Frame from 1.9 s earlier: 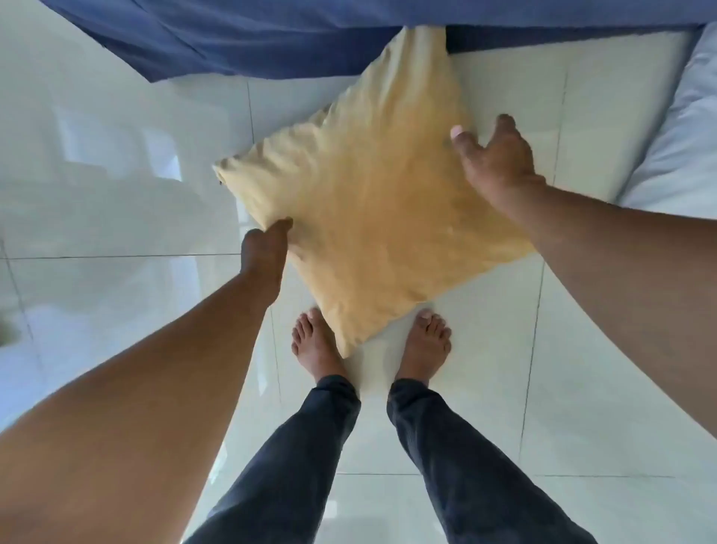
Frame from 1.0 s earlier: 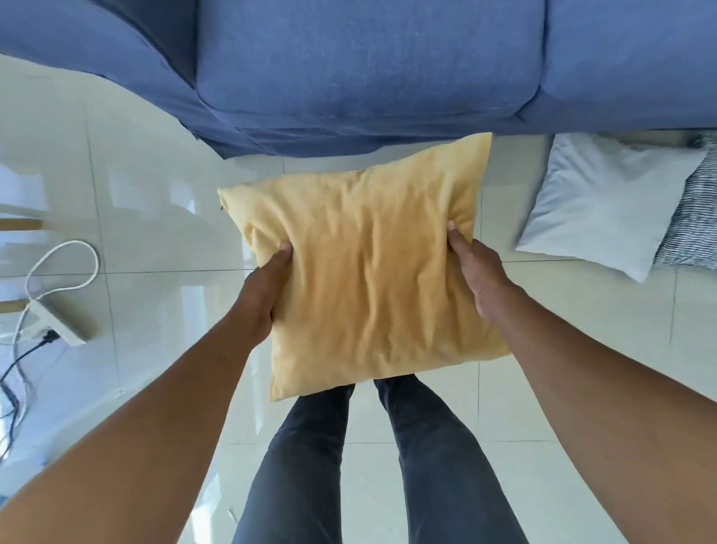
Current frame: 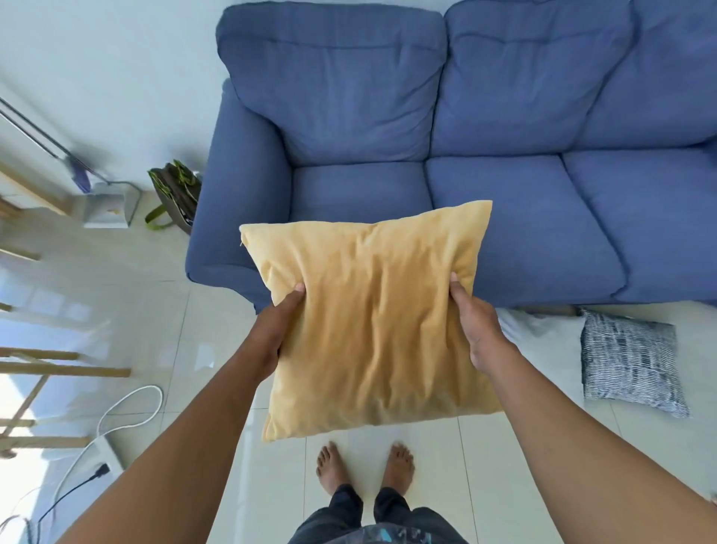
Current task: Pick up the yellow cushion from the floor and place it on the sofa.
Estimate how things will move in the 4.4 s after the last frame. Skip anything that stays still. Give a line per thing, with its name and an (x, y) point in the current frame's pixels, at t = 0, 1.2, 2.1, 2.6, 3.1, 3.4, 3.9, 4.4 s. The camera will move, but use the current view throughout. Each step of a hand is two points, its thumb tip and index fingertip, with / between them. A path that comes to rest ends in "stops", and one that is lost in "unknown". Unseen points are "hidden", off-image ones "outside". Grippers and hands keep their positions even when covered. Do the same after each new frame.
yellow cushion: (375, 320) (370, 193) (361, 162) (360, 176) (361, 175) (360, 170) (360, 176) (351, 174)
left hand: (305, 281)/(306, 293) (301, 141)/(295, 139) (312, 103)/(309, 99) (311, 118)/(307, 117) (289, 71)/(288, 71) (277, 66)/(278, 64) (279, 63)/(277, 66) (325, 106)/(320, 112)
right hand: (449, 271)/(439, 291) (425, 102)/(432, 125) (406, 88)/(409, 88) (394, 107)/(398, 112) (407, 56)/(411, 64) (417, 56)/(420, 58) (419, 52)/(419, 57) (420, 94)/(433, 100)

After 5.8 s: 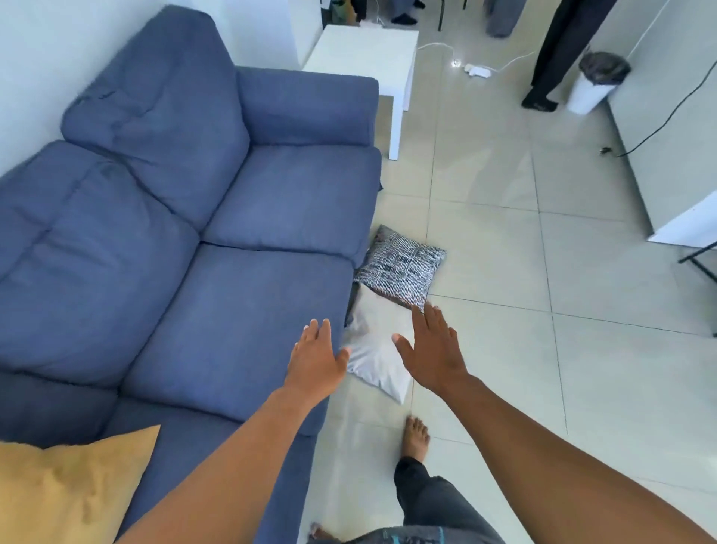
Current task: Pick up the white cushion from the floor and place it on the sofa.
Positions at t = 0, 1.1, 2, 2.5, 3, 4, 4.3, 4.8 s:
white cushion: (378, 340) (378, 340) (391, 343) (402, 322) (392, 294) (264, 260) (232, 279) (186, 296)
left hand: (348, 342)/(325, 315) (375, 312)/(364, 311) (376, 312)/(369, 319) (376, 281)/(374, 284) (354, 247)/(353, 251) (172, 234)/(178, 241) (147, 269)/(151, 276) (118, 274)/(103, 286)
right hand: (401, 330)/(421, 305) (409, 319)/(420, 316) (418, 320)/(422, 332) (439, 280)/(444, 300) (437, 234)/(441, 253) (251, 169)/(261, 178) (212, 189)/(223, 192) (167, 195)/(167, 194)

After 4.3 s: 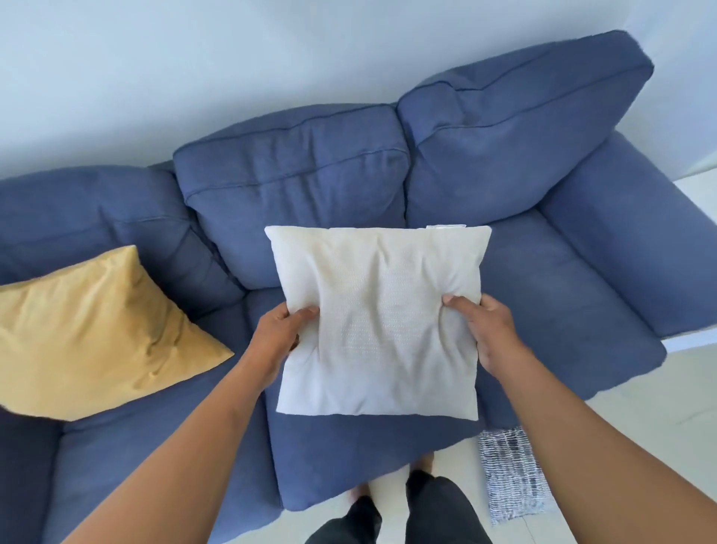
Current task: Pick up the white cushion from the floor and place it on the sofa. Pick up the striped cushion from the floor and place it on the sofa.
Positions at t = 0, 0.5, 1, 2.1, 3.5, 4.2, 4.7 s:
white cushion: (379, 322) (342, 284) (329, 269) (326, 271) (301, 259) stops
left hand: (315, 310)/(310, 320) (298, 283)/(283, 275) (289, 278)/(273, 267) (242, 235)/(246, 240) (509, 330)/(484, 294) outside (665, 456)/(651, 424)
right hand: (441, 299)/(449, 300) (404, 247)/(407, 239) (376, 240)/(379, 233) (385, 194)/(385, 196) (577, 350)/(609, 328) outside (703, 512)/outside

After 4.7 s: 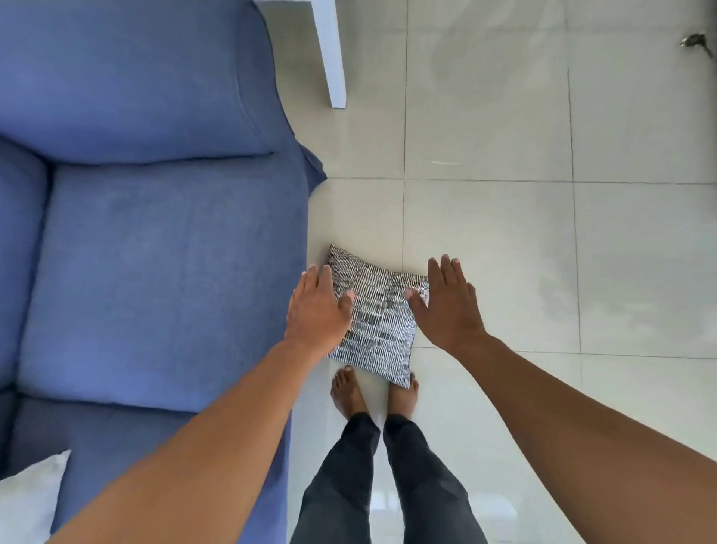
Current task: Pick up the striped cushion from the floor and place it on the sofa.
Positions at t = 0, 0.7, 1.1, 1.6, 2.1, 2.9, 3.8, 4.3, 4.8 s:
black and white striped cushion: (376, 316) (368, 310) (375, 303) (392, 284) (390, 291) (163, 217) outside outside outside
left hand: (348, 289)/(322, 265) (340, 280)/(323, 284) (346, 275)/(338, 286) (347, 250)/(329, 261) (293, 236)/(295, 258) outside outside outside outside
right hand: (409, 289)/(434, 261) (390, 294)/(415, 294) (402, 283)/(413, 292) (440, 254)/(455, 257) (496, 219)/(517, 218) (293, 89)/(306, 81) outside outside outside

